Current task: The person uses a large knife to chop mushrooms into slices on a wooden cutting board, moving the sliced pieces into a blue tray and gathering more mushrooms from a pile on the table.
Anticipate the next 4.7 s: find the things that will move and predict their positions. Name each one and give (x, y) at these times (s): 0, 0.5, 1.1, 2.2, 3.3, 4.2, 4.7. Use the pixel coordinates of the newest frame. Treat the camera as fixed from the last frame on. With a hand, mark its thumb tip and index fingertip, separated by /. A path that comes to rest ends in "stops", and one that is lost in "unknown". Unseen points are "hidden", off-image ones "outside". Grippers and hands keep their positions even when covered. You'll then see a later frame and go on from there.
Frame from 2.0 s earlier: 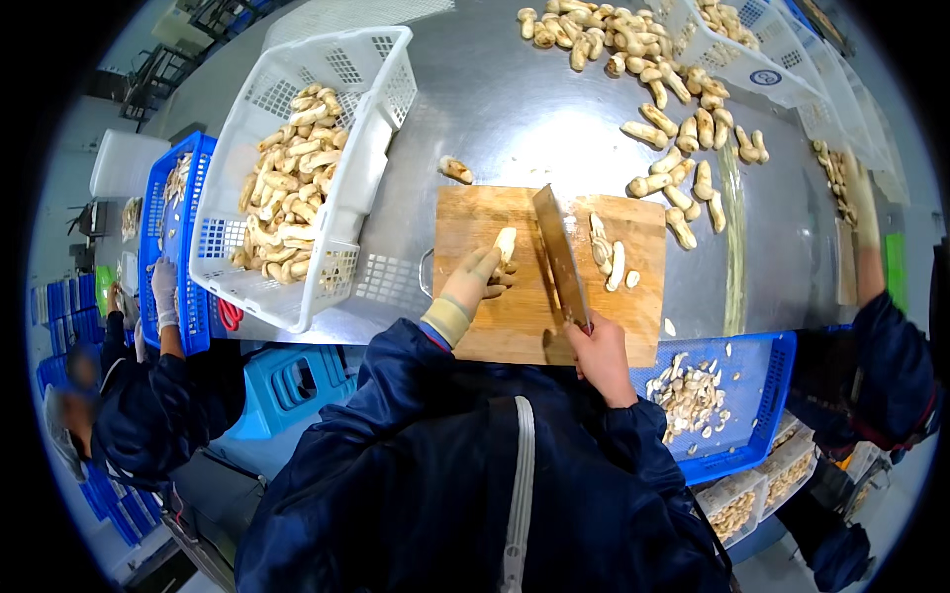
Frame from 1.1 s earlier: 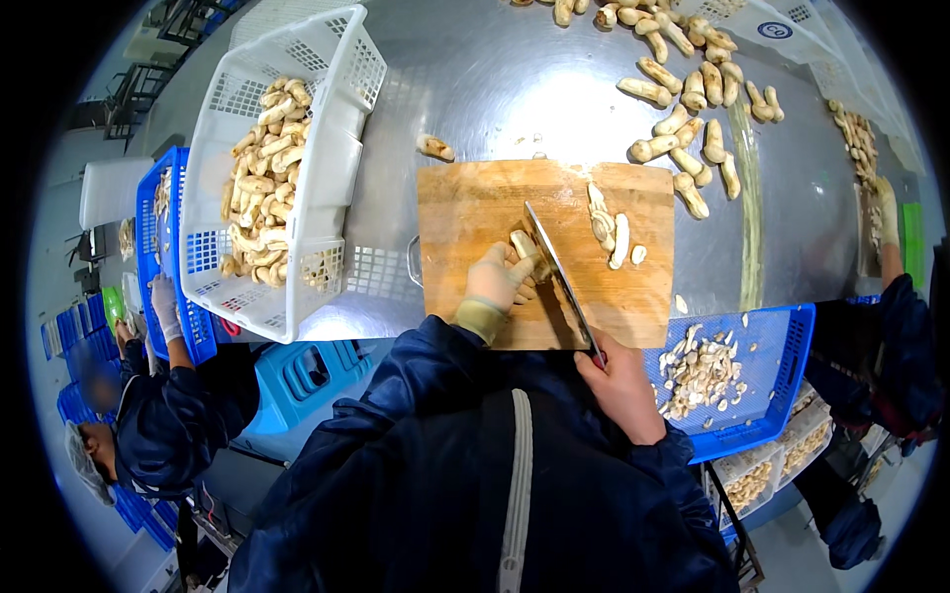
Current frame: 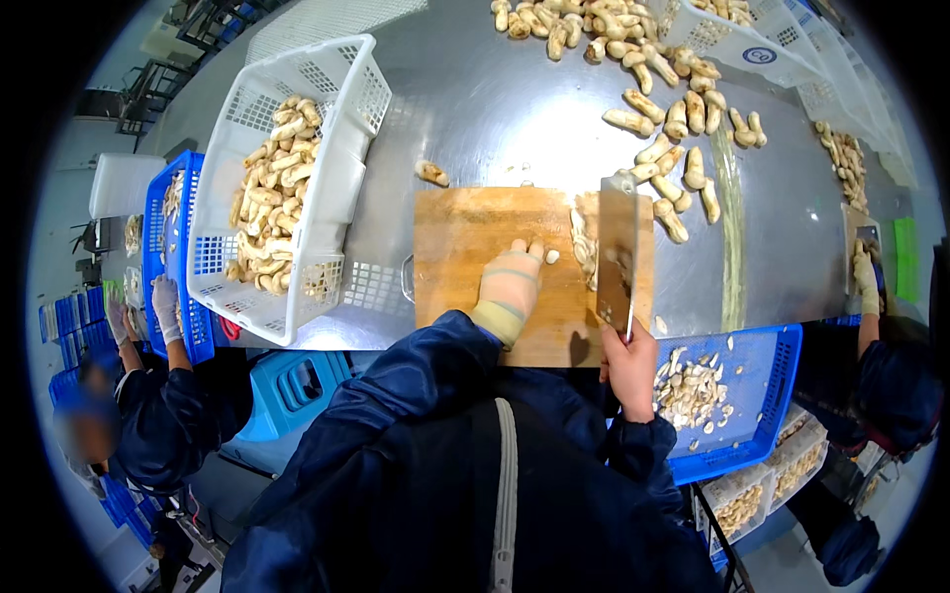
large steel cleaver: (617, 259) (669, 279) (566, 285) (534, 285) (557, 297) (577, 253) (564, 253)
pale mushroom: (640, 173) (644, 175) (519, 274) (508, 271) (518, 264) hidden hidden
left hand: (534, 273)/(534, 250) (633, 192)/(625, 172) (505, 291)/(502, 271) (522, 295)/(501, 278) (531, 284)/(519, 283) (547, 248)/(545, 241) (289, 189)/(252, 162)
right hand: (606, 325)/(604, 318) (643, 347)/(638, 358) (578, 360)/(580, 355) (546, 351)/(549, 344) (578, 371)/(583, 355) (584, 314)/(589, 326) (574, 324)/(579, 341)

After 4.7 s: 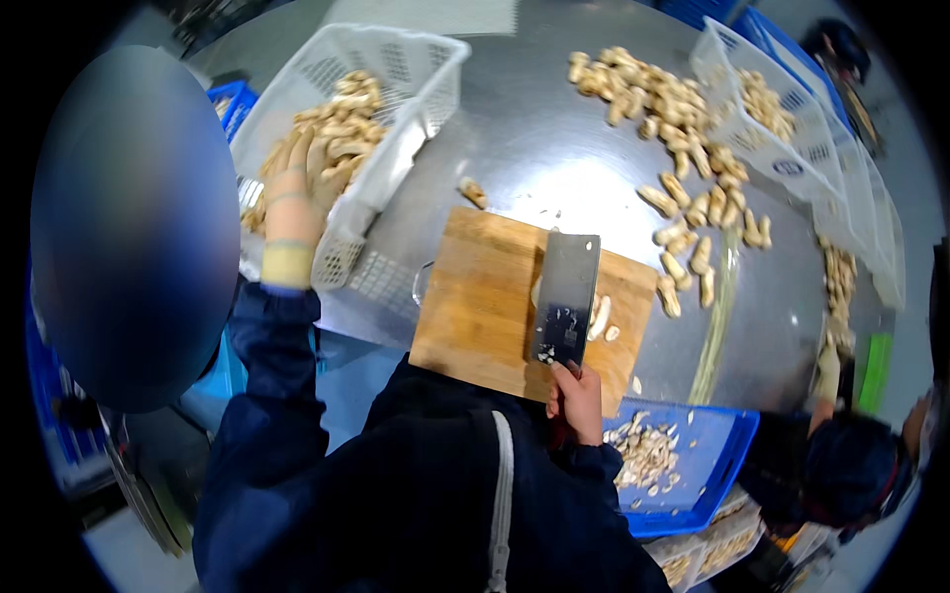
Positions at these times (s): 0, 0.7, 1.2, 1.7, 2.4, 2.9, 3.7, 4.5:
large steel cleaver: (566, 299) (632, 365) (609, 347) (696, 556) (695, 455) (719, 298) (654, 199) (603, 291)
bunch of mushroom slices: (600, 317) (600, 317) (611, 337) (648, 465) hidden hidden hidden hidden
small pale mushroom: hidden hidden hidden hidden hidden hidden (633, 284) (661, 351)
left hand: (339, 161)/(314, 122) (542, 291)/(545, 253) (622, 348)/(632, 315) (617, 393)/(642, 364) (662, 306)/(701, 279) (632, 185)/(640, 140) (627, 157)/(630, 159) (472, 230)/(483, 231)
right hand: (559, 365)/(559, 381) (609, 414)/(600, 416) (582, 395)/(576, 416) (659, 560)/(644, 565) (647, 481)/(636, 486) (692, 331)/(685, 341) (660, 247)/(662, 256) (617, 351)/(624, 338)

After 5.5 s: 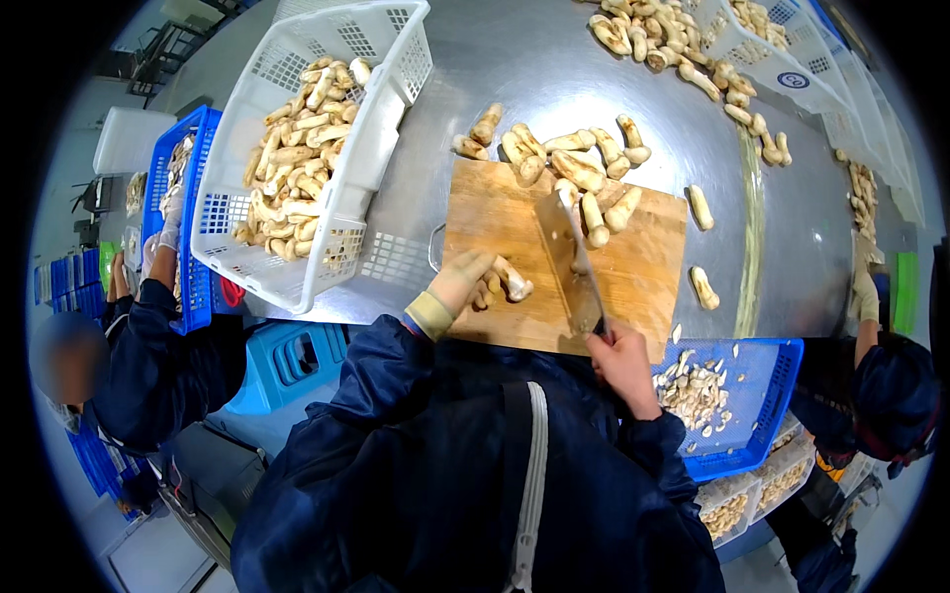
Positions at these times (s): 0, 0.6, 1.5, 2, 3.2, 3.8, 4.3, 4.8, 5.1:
large steel cleaver: (570, 259) (552, 273) (540, 304) (544, 306) (627, 286) (568, 289) (588, 305) (573, 271) (544, 292)
brown-capped mushroom: (511, 279) (528, 271) (503, 283) (507, 283) hidden (481, 323) (488, 315) (495, 307) hidden
slender pale mushroom: (568, 200) (568, 200) (568, 200) (568, 200) (574, 205) (535, 279) (553, 268) (543, 271) (519, 269)
left hand: (488, 255)/(506, 269) (523, 240)/(513, 258) (538, 292)/(511, 263) (543, 288)/(516, 269) (537, 221)/(560, 194) (536, 280)/(543, 278) (545, 282)/(542, 276) (539, 262)/(542, 256) (507, 277)/(494, 262)
right hand: (587, 333)/(590, 343) (568, 340)/(573, 324) (569, 380)/(581, 356) (577, 379)/(582, 357) (620, 363)/(623, 354) (582, 363)/(588, 346) (614, 372)/(616, 360) (590, 343)/(589, 327) (571, 360)/(574, 344)

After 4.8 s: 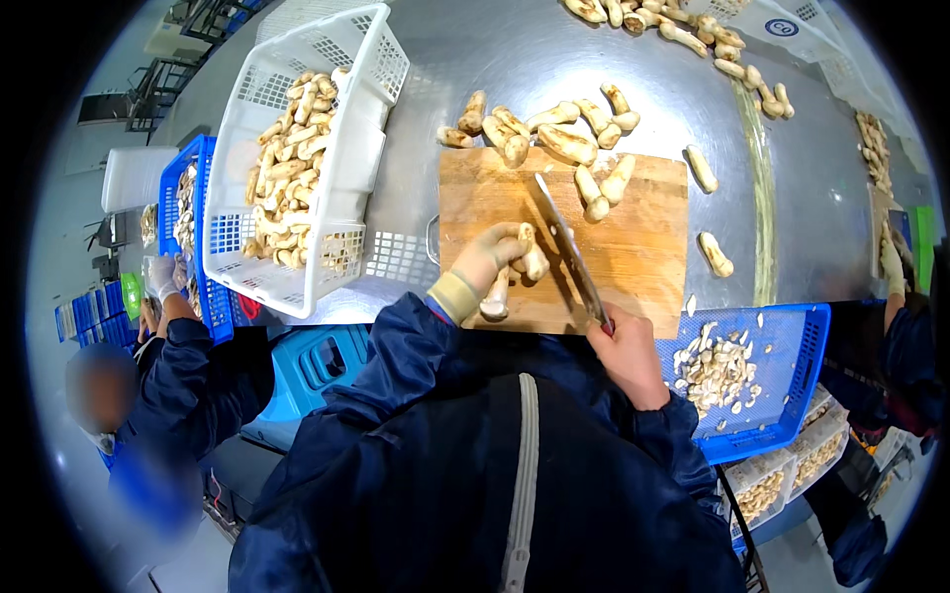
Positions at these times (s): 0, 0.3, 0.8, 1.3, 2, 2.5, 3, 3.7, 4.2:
large steel cleaver: (568, 249) (541, 274) (552, 273) (564, 294) (595, 252) (599, 254) (600, 251) (549, 261) (572, 270)
brownish mushroom: (472, 113) (472, 113) (472, 113) (472, 113) (472, 113) (472, 113) (479, 104) (525, 243) (537, 241)
left hand: (532, 244)/(537, 238) (507, 263)/(494, 250) (534, 252)/(524, 256) (528, 255)/(519, 260) (540, 258)/(511, 245) (315, 134)/(296, 111) (480, 112)/(470, 100) (537, 261)/(513, 231) (549, 260)/(525, 232)
right hand: (593, 322)/(593, 306) (575, 342)/(579, 324) (588, 346)/(594, 330) (597, 370)/(603, 361) (614, 323)/(617, 305) (617, 323)/(619, 306) (611, 322)/(616, 305) (572, 332)/(575, 315) (590, 342)/(597, 324)

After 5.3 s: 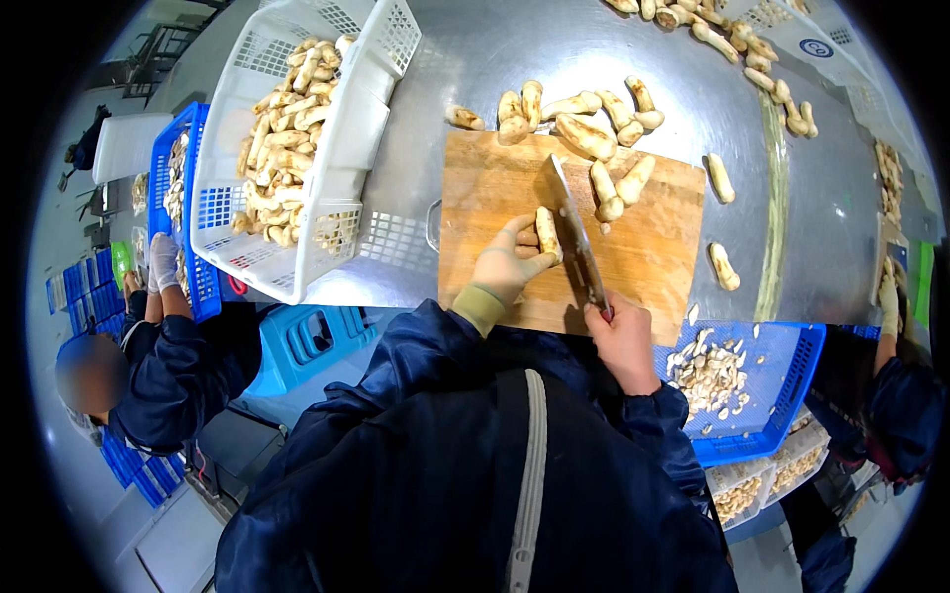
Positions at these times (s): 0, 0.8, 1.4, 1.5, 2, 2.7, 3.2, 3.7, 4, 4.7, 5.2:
large steel cleaver: (576, 233) (615, 252) (569, 245) (570, 248) (547, 280) (550, 282) (583, 243) (593, 246) (633, 243) (576, 252) (555, 263)
thick pale mushroom: (511, 117) (511, 102) (531, 219) (539, 226) (532, 243) (537, 252) (539, 249) hidden hidden hidden hidden
large browned mushroom: (585, 135) (585, 135) (585, 135) (585, 135) (585, 135) (585, 135) (585, 135) (585, 135) (585, 135) (495, 239) (525, 226)
left hand: (556, 254)/(535, 218) (532, 117)/(500, 105) (530, 248)/(518, 209) (544, 253)/(528, 213) (532, 258)/(523, 245) (537, 252)/(526, 246) (541, 249)/(516, 233) (335, 141)/(321, 126) (475, 117)/(473, 78) (487, 231)/(509, 216) (524, 232)/(500, 230)
right hand: (592, 309)/(595, 298) (616, 337)/(617, 337) (574, 321)/(576, 319) (576, 322)/(578, 320) (573, 361)/(587, 345) (576, 360)/(583, 349) (599, 317)/(601, 302) (597, 318)/(600, 301) (615, 330)/(620, 311) (589, 331)/(590, 322) (571, 341)/(574, 322)

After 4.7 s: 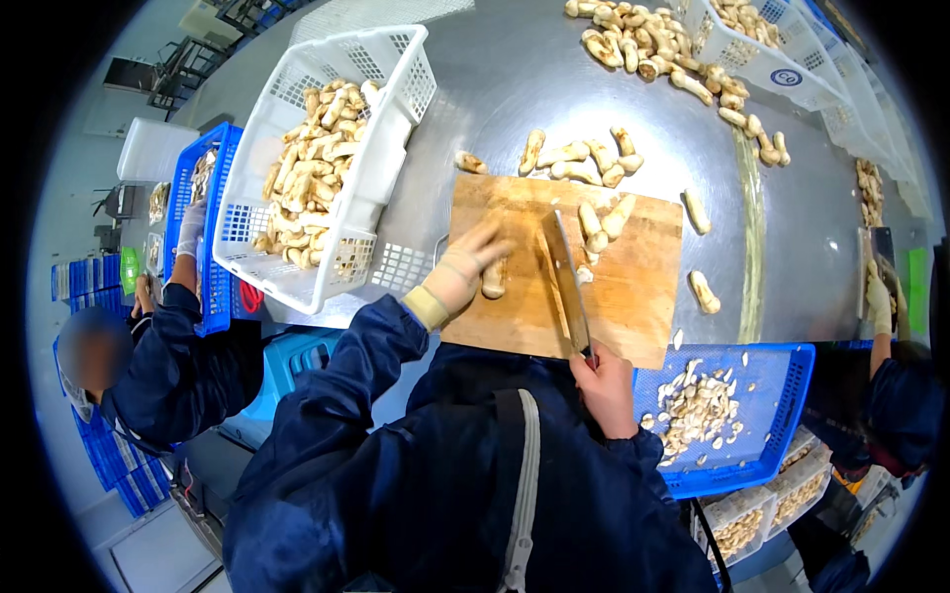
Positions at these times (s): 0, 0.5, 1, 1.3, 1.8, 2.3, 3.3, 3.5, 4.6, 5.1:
large steel cleaver: (566, 282) (547, 292) (556, 296) (563, 291) (567, 292) (548, 243) (657, 276) (649, 274) (567, 296) (560, 284)
large browned mushroom: (494, 271) (521, 263) (525, 262) (537, 256) (538, 256) (536, 257) hidden hidden hidden hidden
pale mushroom: (591, 227) (591, 227) (591, 227) (591, 227) (591, 227) (591, 227) (591, 227) (592, 234) (528, 275) (528, 274)
left hand: (488, 265)/(507, 252) (521, 268)/(499, 268) (525, 262)/(511, 264) (539, 255)/(522, 259) (542, 252)/(525, 258) (541, 254)/(526, 257) (589, 222)/(581, 216) (598, 248)/(592, 221) (514, 279)/(521, 271) (515, 281)/(521, 270)
right hand: (579, 353)/(580, 346) (561, 361)/(565, 346) (565, 366)/(573, 348) (575, 359)/(581, 343) (585, 359)/(591, 344) (570, 312)/(572, 305) (640, 343)/(636, 352) (633, 346)/(628, 352) (582, 362)/(588, 360) (574, 348)/(577, 338)

